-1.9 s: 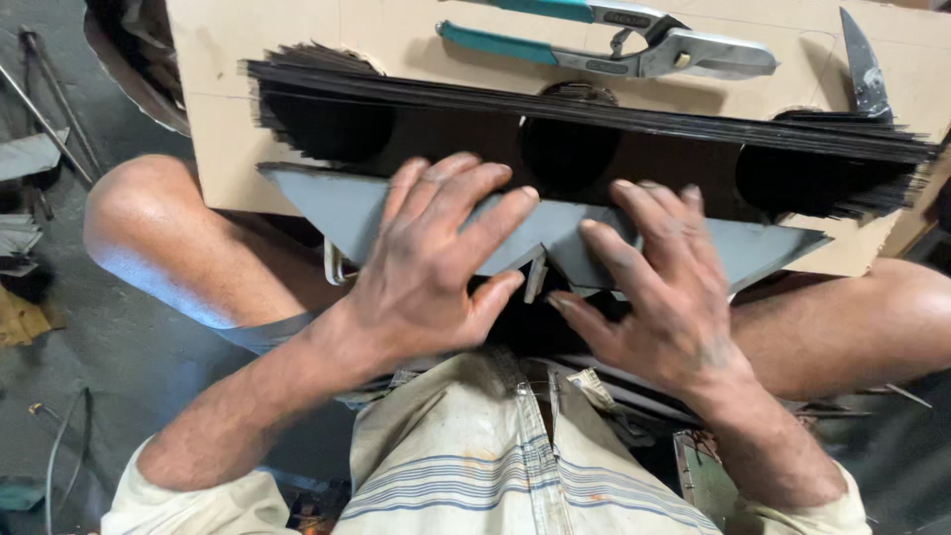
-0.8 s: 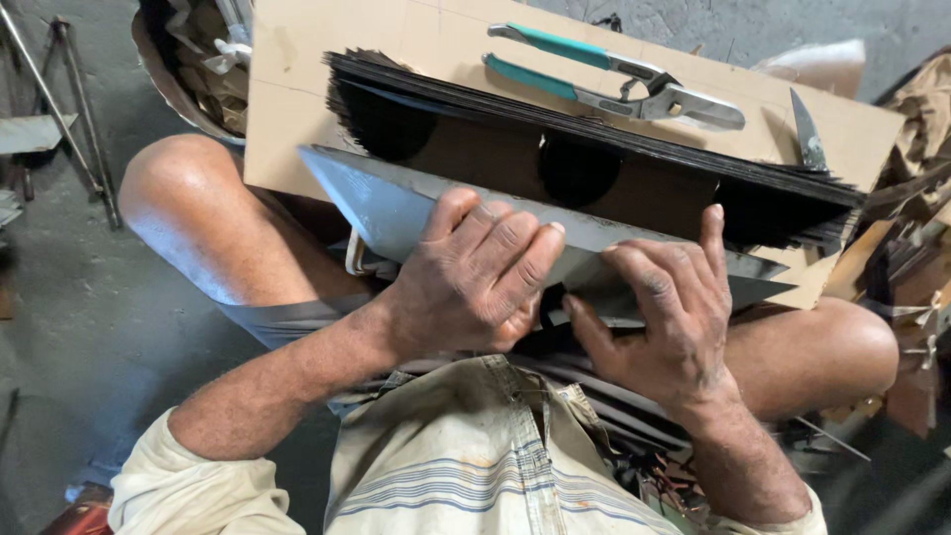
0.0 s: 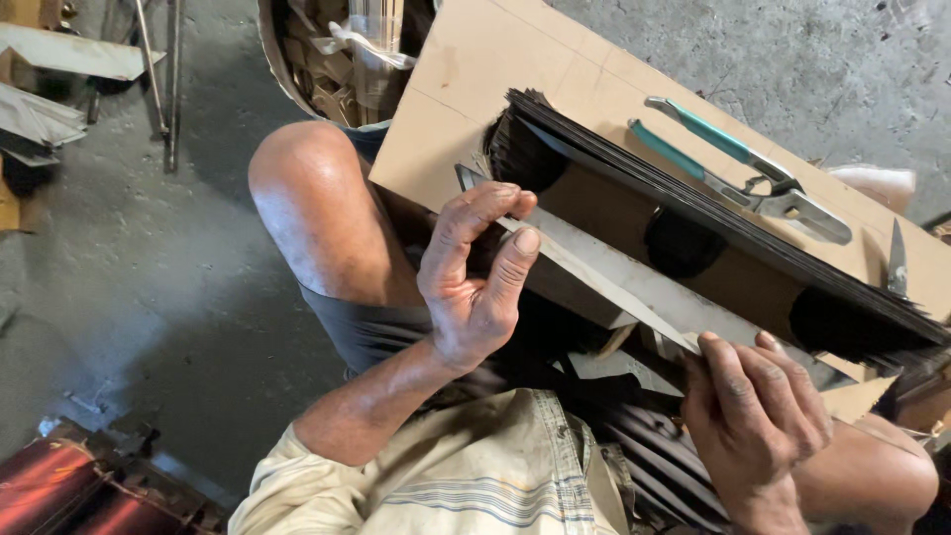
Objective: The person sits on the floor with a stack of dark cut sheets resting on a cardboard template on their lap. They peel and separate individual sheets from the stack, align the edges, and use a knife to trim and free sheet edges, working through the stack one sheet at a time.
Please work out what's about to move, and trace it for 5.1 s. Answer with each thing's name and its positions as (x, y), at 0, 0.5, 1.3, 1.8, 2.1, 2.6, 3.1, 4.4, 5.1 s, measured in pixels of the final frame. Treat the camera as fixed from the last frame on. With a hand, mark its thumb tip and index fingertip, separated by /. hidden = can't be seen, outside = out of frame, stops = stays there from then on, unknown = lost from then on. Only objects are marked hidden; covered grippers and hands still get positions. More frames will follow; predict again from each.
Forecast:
notched gray metal sheet: (646, 315) (569, 197) (569, 111) (547, 105) (551, 107) (549, 107) (562, 102) (571, 104) (555, 110)
left hand: (528, 237)/(508, 198) (527, 226)/(421, 93) (503, 152)/(474, 75) (506, 147)/(484, 63) (507, 150)/(486, 62) (507, 151)/(484, 62) (504, 146)/(480, 79) (503, 146)/(461, 152) (503, 154)/(479, 145)
right hand: (703, 346)/(711, 328) (609, 235)/(608, 197) (611, 144)/(617, 106) (591, 129)/(592, 98) (591, 132)/(594, 105) (585, 129)/(589, 101) (598, 131)/(605, 97) (609, 124)/(612, 88) (593, 130)/(593, 99)

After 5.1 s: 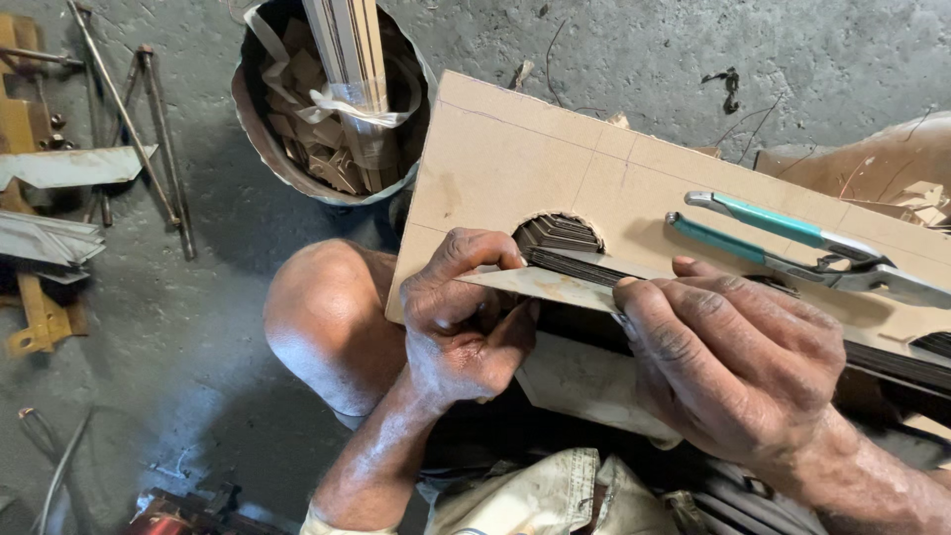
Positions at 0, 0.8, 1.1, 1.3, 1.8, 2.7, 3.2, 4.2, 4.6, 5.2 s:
notched gray metal sheet: (587, 294) (584, 293) (653, 332) (753, 359) (793, 355) (765, 345) (767, 346) (764, 341) (789, 349) (807, 356)
left hand: (530, 312)/(502, 317) (530, 317)/(494, 268) (466, 284)/(500, 224) (495, 258)/(510, 234) (458, 269)/(456, 247) (506, 262)/(462, 247) (513, 259)/(467, 244) (497, 274)/(458, 253) (524, 267)/(468, 232) (583, 268)/(537, 211)
right hand: (636, 307)/(633, 284) (625, 310)/(619, 286) (703, 341)/(709, 306) (840, 377)/(886, 369) (910, 399)/outside (863, 399)/(890, 369) (862, 390)/(889, 359) (869, 387)/(888, 351) (890, 391)/(918, 375) (888, 399)/(889, 371)

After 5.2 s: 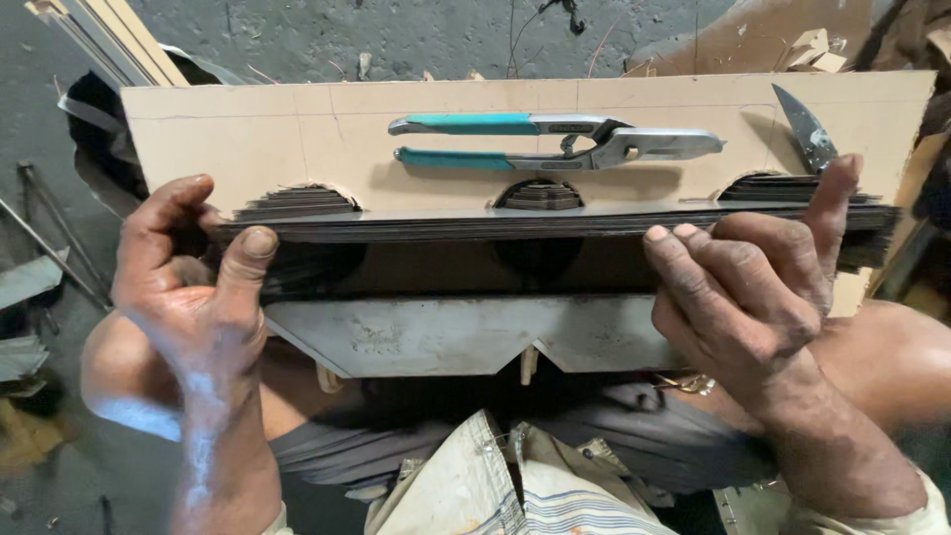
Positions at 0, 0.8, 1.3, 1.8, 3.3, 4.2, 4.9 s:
notched gray metal sheet: (530, 322) (530, 322) (530, 322) (535, 312) (567, 282) (551, 240) (606, 255)
left hand: (272, 230)/(203, 190) (368, 259)/(320, 251) (513, 387)/(506, 299) (511, 380)/(507, 303) (732, 287)/(828, 237) (786, 243)/(897, 168) (897, 257)/outside
right hand: (674, 263)/(649, 234) (694, 246)/(673, 228) (566, 376)/(576, 335) (571, 373)/(574, 327) (874, 291)/(924, 274) (822, 265)/(868, 240) (844, 273)/(872, 237)

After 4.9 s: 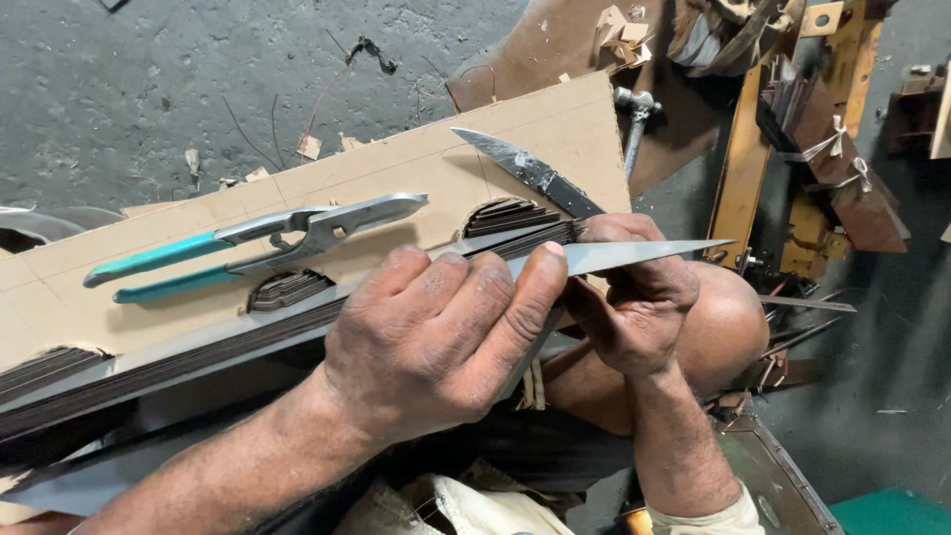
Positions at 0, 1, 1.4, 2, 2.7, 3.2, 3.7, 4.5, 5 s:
notched gray metal sheet: (319, 349) (378, 332) (345, 321) (343, 330) (321, 333) (283, 344) (271, 364) hidden hidden
left hand: (526, 298)/(554, 235) (276, 339)/(282, 310) (185, 374)/(191, 358) (167, 371)/(172, 334) (156, 402)/(159, 389) (152, 404)/(141, 391) (119, 419)/(137, 394) (272, 502)/(221, 458) (268, 474)/(258, 407)
right hand: (567, 288)/(584, 246) (631, 291)/(645, 280) (596, 254)/(595, 242) (622, 273)/(617, 274) (595, 279)/(591, 269) (528, 271)/(509, 267) (510, 264)/(498, 277) (344, 480)/(306, 438) (349, 461)/(312, 419)

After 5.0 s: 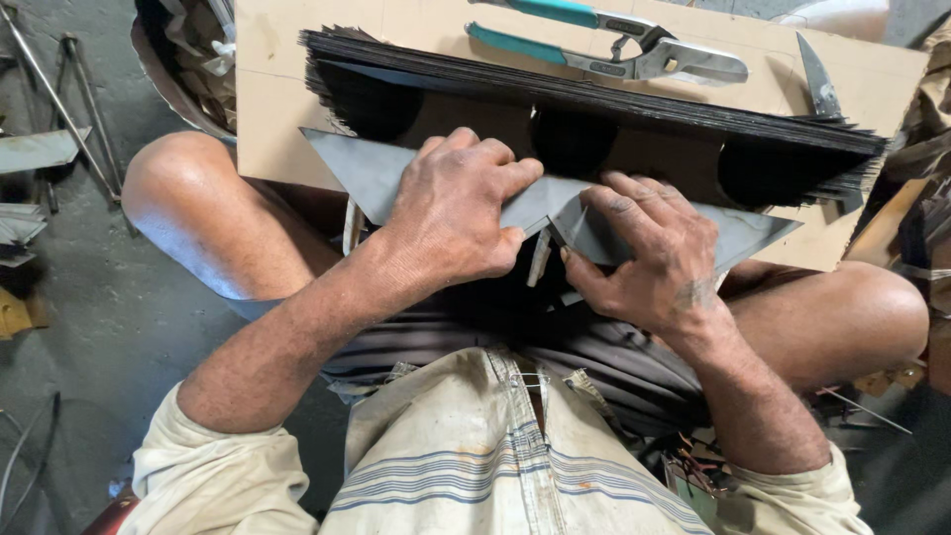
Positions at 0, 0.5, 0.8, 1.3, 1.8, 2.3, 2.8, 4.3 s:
notched gray metal sheet: (551, 198) (553, 199) (561, 200) (571, 201) (551, 193) (497, 161) (435, 98) (392, 79)
left hand: (505, 228)/(533, 167) (514, 234)/(534, 168) (515, 238)/(536, 168) (525, 235)/(554, 147) (409, 172)/(393, 111) (323, 143)/(289, 110) (344, 128)/(238, 24) (281, 77)/(252, 6)
right hand: (575, 252)/(591, 190) (574, 249)/(590, 184) (574, 250)/(591, 186) (571, 259)/(591, 187) (635, 203)/(681, 159) (551, 183)/(526, 146) (469, 95)/(442, 38) (413, 85)/(384, 9)

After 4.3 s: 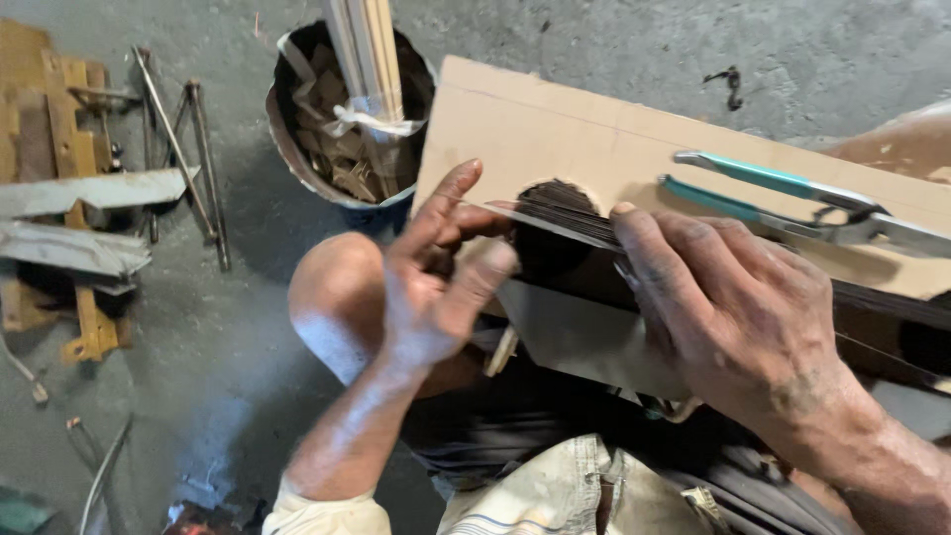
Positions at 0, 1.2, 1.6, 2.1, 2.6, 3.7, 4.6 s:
notched gray metal sheet: (594, 241) (766, 294) (765, 295) (763, 290) (764, 290) (794, 300) (795, 300)
left hand: (505, 252)/(470, 166) (504, 228)/(468, 210) (507, 225)/(471, 206) (510, 231)/(466, 214) (507, 226)/(471, 213) (561, 223)/(510, 172) (624, 255)/(629, 251)
right hand: (648, 279)/(646, 220) (891, 346)/(914, 313) (866, 339)/(893, 309) (867, 332)/(883, 306) (863, 336)/(880, 306) (916, 361)/(903, 326) outside

